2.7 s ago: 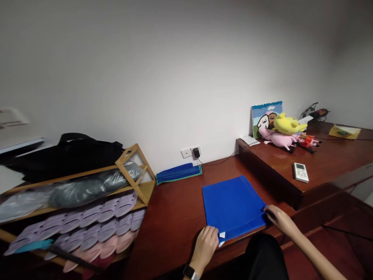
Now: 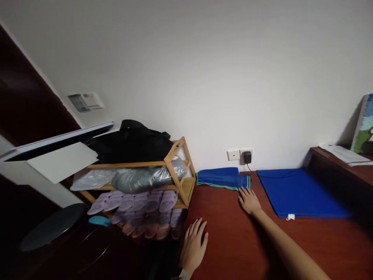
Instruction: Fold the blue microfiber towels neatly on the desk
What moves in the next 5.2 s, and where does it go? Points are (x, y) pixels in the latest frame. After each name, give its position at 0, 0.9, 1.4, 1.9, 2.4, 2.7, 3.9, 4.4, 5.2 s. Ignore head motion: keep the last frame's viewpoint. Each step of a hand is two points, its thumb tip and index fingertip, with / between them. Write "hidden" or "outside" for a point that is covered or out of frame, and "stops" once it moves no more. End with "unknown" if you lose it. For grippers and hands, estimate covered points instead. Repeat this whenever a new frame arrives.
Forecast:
blue towel with green trim: (224, 180) outside outside outside (303, 263) (290, 214) (255, 254) (255, 241) (255, 241)
left hand: (202, 236)/(206, 223) outside outside unknown
right hand: (239, 196)/(238, 188) outside outside unknown

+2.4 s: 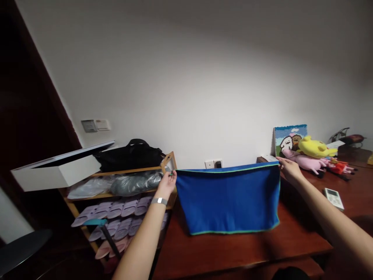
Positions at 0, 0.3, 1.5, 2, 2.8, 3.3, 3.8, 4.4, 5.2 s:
blue towel with green trim: (230, 199) (228, 181) (224, 236) (225, 230) stops
left hand: (172, 174)/(169, 170) (164, 189)/(161, 189) unknown
right hand: (278, 158)/(276, 160) (288, 171)/(286, 168) (280, 234)/(279, 235) (218, 209)/(219, 201) (244, 196)/(245, 190) (245, 194)/(247, 188) (247, 196)/(248, 190) (216, 206)/(217, 199) (226, 201)/(226, 193)

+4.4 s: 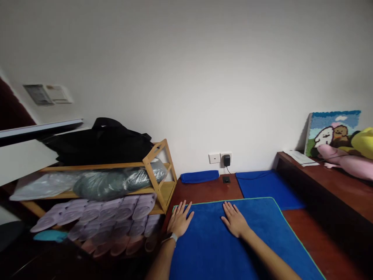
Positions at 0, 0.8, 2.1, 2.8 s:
left hand: (192, 212)/(191, 202) (192, 212)/(191, 201) (222, 231)/(220, 217) (221, 269)/(216, 244)
right hand: (221, 217)/(222, 205) (236, 211)/(235, 199) (230, 229)/(228, 215) (241, 266)/(238, 242)

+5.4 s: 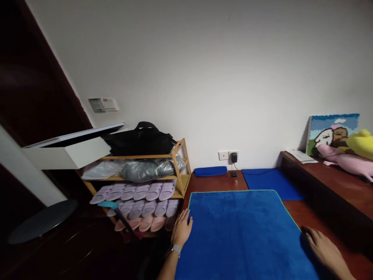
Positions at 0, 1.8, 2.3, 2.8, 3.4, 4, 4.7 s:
blue towel with green trim: (239, 233) hidden (237, 228) stops

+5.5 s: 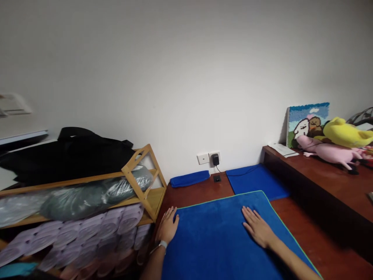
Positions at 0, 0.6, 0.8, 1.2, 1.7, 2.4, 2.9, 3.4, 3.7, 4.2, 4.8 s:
left hand: (177, 215)/(177, 208) (176, 221)/(177, 213) (184, 252)/(185, 235) (185, 255)/(185, 236) (185, 254)/(185, 236) (185, 254)/(184, 236) (184, 269)/(187, 251) outside outside unknown
right hand: (243, 224)/(241, 210) (273, 217)/(271, 206) (275, 215)/(273, 206) (225, 258)/(222, 235) (290, 243)/(284, 226) outside/(254, 256) (301, 262)/(293, 242) (296, 261)/(290, 242) outside/(228, 265) (271, 268)/(265, 244) (292, 255)/(287, 234)

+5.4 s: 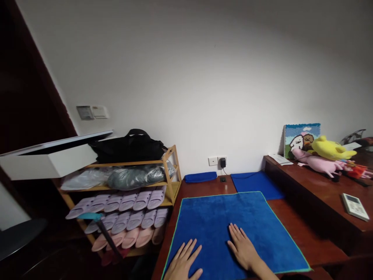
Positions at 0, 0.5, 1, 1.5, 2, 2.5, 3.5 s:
left hand: (199, 269)/(202, 245) (198, 269)/(202, 244) (201, 225)/(201, 216) (201, 226)/(200, 214) (201, 225)/(200, 214) (200, 224)/(200, 214) (197, 207)/(195, 200)
right hand: (228, 242)/(227, 227) (278, 230)/(276, 220) (278, 230)/(276, 220) (243, 222)/(243, 211) (256, 217)/(256, 208) (272, 215)/(271, 208) (218, 206)/(219, 198)

